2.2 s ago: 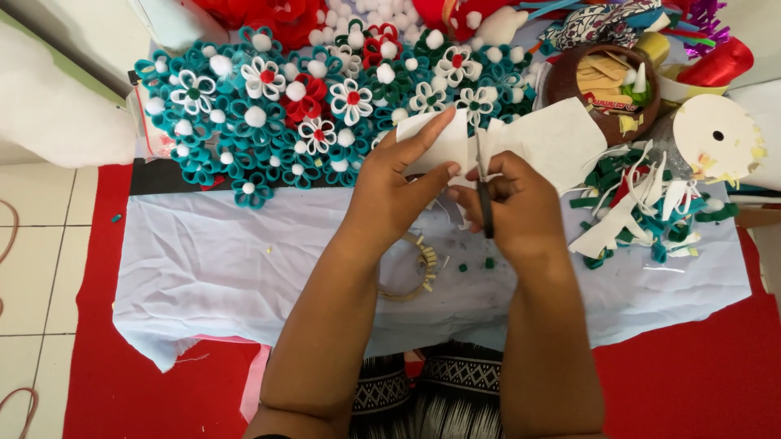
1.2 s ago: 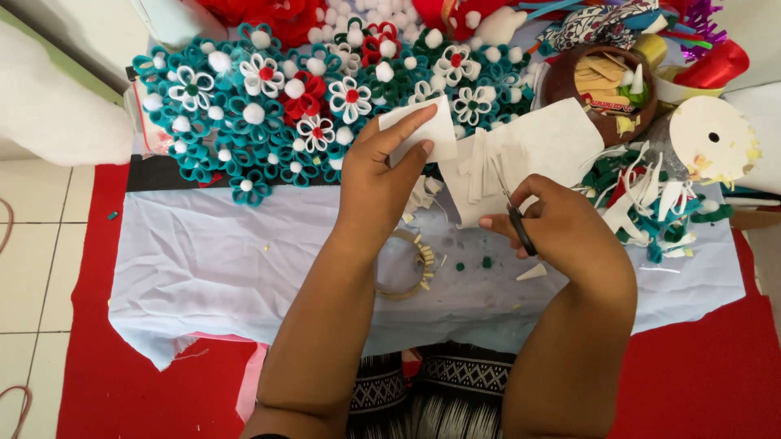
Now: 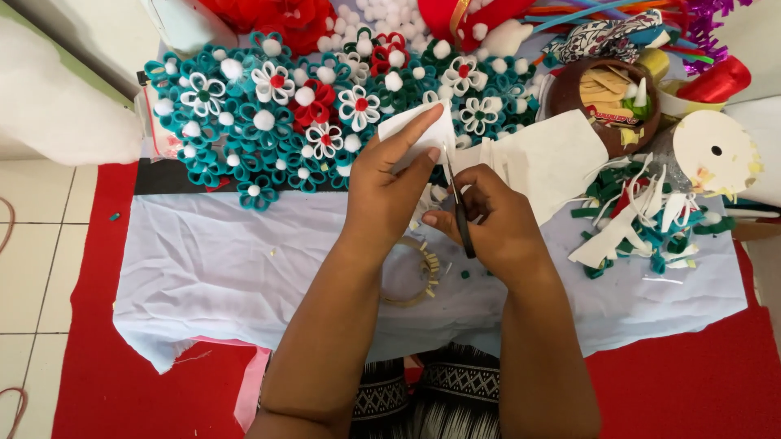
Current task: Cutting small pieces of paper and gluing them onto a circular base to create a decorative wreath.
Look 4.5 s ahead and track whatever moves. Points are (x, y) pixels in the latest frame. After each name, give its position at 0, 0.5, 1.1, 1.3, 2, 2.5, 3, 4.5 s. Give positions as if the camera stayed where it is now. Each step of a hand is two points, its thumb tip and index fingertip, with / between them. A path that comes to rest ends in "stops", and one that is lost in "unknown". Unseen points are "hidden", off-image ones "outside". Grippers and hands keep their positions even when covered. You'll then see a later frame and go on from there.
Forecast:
black-handled scissors: (459, 206) (462, 203) (459, 202) (459, 198) (467, 199) (466, 195) (474, 194) (522, 222)
small white felt piece: (420, 135) (424, 135) (420, 135) (420, 134) (436, 146) (435, 144) (443, 154) (425, 138)
left hand: (431, 151)/(433, 110) (441, 157)/(430, 104) (434, 159)/(420, 103) (435, 158)/(418, 102) (439, 161)/(424, 102) (442, 165)/(432, 106) (447, 167)/(442, 106) (426, 153)/(419, 107)
right hand: (428, 212)/(450, 196) (431, 208)/(453, 194) (430, 210)/(451, 197) (429, 209)/(449, 196) (436, 202)/(458, 173) (434, 200)/(454, 187) (445, 197)/(503, 124) (486, 233)/(512, 211)

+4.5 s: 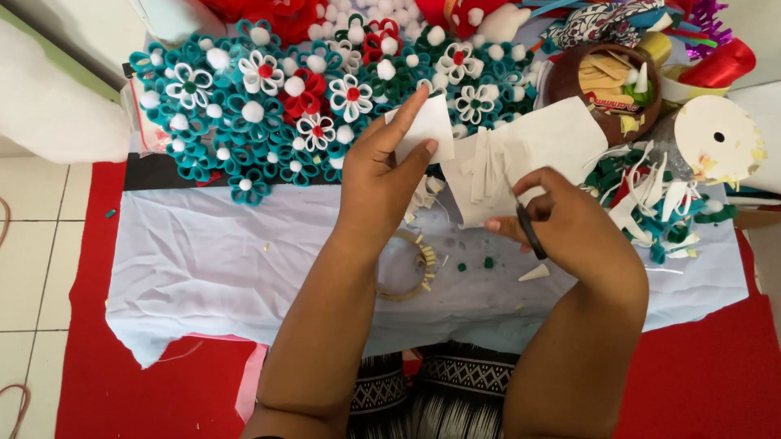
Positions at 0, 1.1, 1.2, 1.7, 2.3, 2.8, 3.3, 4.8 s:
black-handled scissors: (522, 215) (467, 204) (467, 204) (468, 200) (468, 196) (471, 188) (469, 184) (511, 201)
small white felt piece: (422, 129) (430, 131) (430, 132) (430, 130) (432, 130) (443, 142) (440, 136) (422, 125)
left hand: (423, 145)/(415, 96) (442, 159)/(425, 91) (444, 159)/(424, 90) (444, 159)/(423, 91) (445, 159)/(425, 91) (454, 166)/(442, 99) (451, 163)/(435, 96) (426, 142)/(422, 100)
right hand: (486, 226)/(511, 204) (434, 217)/(448, 200) (434, 217)/(449, 200) (433, 214)/(454, 202) (433, 210)/(453, 195) (436, 196)/(463, 152) (439, 191)/(468, 155) (481, 216)/(520, 167)

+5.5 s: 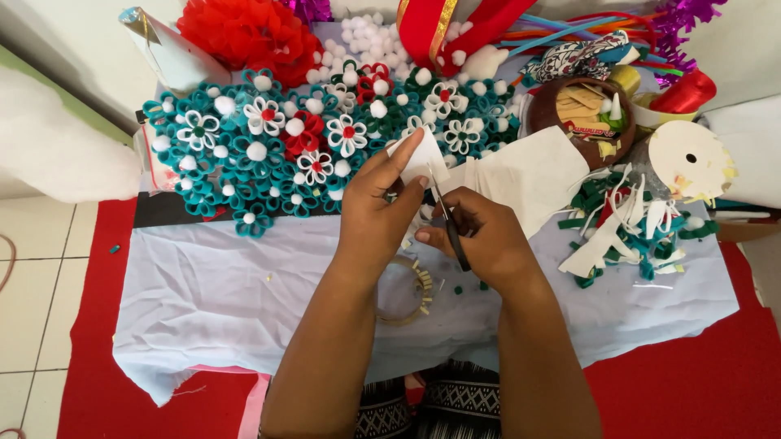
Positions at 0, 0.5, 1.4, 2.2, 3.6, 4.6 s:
black-handled scissors: (449, 222) (449, 224) (449, 221) (454, 216) (460, 213) (476, 212)
small white felt piece: (419, 159) (416, 159) (413, 158) (426, 169) (437, 178) (449, 180)
left hand: (419, 181)/(413, 132) (415, 185)/(409, 133) (411, 183)/(403, 131) (425, 193)/(416, 138) (437, 201)/(431, 143) (438, 204)/(442, 160)
right hand: (420, 228)/(436, 219) (419, 231)/(433, 221) (420, 233)/(433, 222) (425, 228)/(442, 213) (434, 216)/(451, 210) (445, 219)/(462, 208)

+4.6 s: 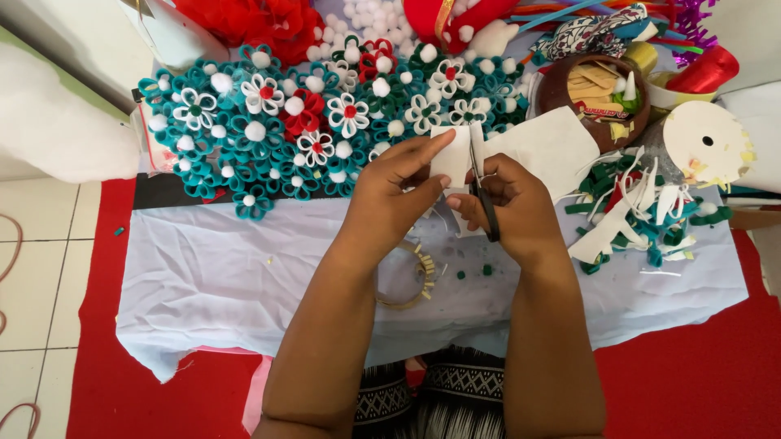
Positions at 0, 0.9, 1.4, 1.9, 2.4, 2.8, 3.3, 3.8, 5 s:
black-handled scissors: (480, 190) (506, 204) (464, 206) (454, 206) (451, 203) (447, 198) (453, 197) (459, 193) (464, 192)
small white felt piece: (453, 156) (427, 145) (418, 129) (429, 132) (426, 131) (421, 130) (433, 138) (442, 147) (448, 152)
left hand: (441, 181)/(446, 134) (421, 160)/(422, 122) (421, 155)/(409, 107) (433, 161)/(418, 115) (429, 160)/(413, 112) (427, 159)/(408, 111) (442, 166)/(425, 117) (446, 173)/(436, 125) (450, 180)/(443, 132)
right hand: (448, 197)/(466, 186) (476, 215)/(493, 198) (432, 212)/(449, 200) (422, 209)/(438, 199) (420, 207)/(436, 198) (417, 208)/(432, 201) (429, 204)/(441, 190) (442, 200)/(449, 180) (445, 196)/(450, 184)

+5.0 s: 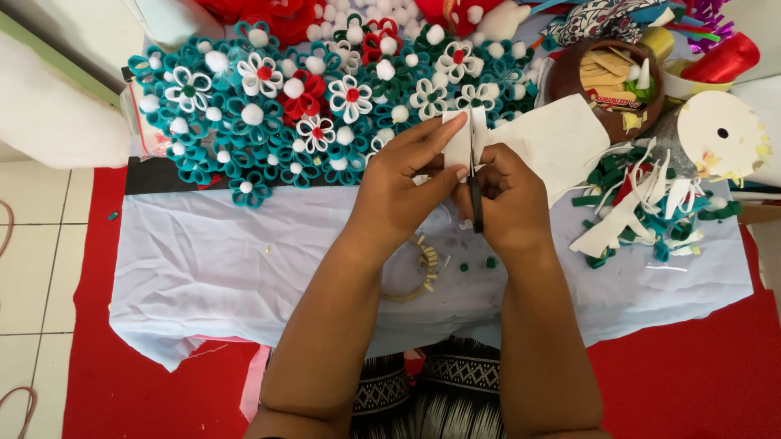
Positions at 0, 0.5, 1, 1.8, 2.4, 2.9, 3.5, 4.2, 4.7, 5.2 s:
black-handled scissors: (475, 182) (493, 183) (497, 211) (471, 201) (474, 197) (474, 195) (468, 205) (474, 205) (474, 203) (482, 199)
small white felt piece: (460, 140) (451, 138) (443, 126) (447, 133) (453, 138) (454, 139) (440, 139) (447, 159) (452, 167) (445, 155)
left hand: (461, 169)/(456, 119) (451, 161)/(451, 115) (440, 150)/(432, 100) (447, 156)/(436, 100) (452, 164)/(444, 108) (453, 165)/(445, 108) (425, 137)/(424, 108) (444, 152)/(429, 102) (448, 163)/(431, 101) (447, 157)/(430, 99)
right hand: (455, 186)/(461, 173) (462, 184)/(476, 175) (463, 224)/(478, 205) (441, 211)/(454, 199) (440, 210)/(456, 194) (448, 206)/(457, 194) (450, 219)/(450, 203) (454, 215)/(458, 203) (453, 207)/(459, 197) (462, 196)/(471, 192)

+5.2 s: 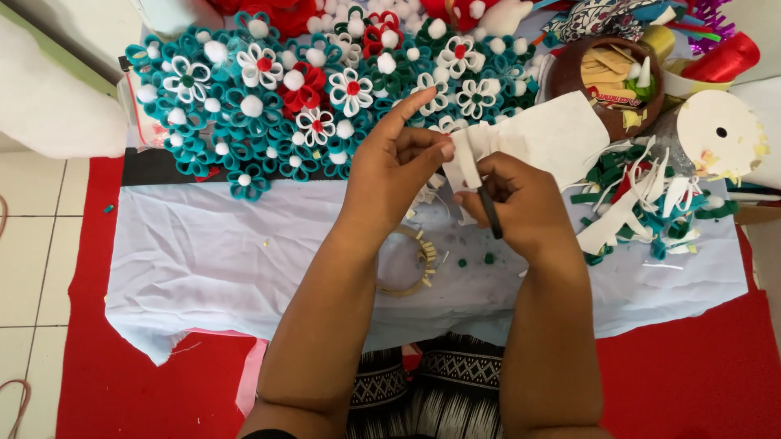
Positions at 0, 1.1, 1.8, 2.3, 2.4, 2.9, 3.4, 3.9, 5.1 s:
black-handled scissors: (483, 194) (543, 182) (492, 160) (515, 164) (502, 162) (474, 174) (461, 187) (467, 192) (463, 186)
small white felt piece: (447, 149) (437, 143) (434, 142) (473, 174) (469, 169) (426, 125) (438, 141) (450, 144) (444, 135)
left hand: (449, 151)/(432, 93) (426, 147)/(445, 117) (426, 146)/(442, 123) (473, 175)/(494, 152) (470, 177)/(478, 160) (423, 127)/(415, 130) (434, 136)/(436, 103) (451, 158)/(450, 101) (444, 150)/(439, 101)
right hand: (463, 191)/(472, 187) (517, 178)/(521, 172) (483, 169)/(486, 157) (476, 178)/(492, 153) (478, 177)/(485, 157) (442, 191)/(452, 172) (433, 200)/(439, 185) (440, 200)/(442, 186) (439, 196)/(442, 183)

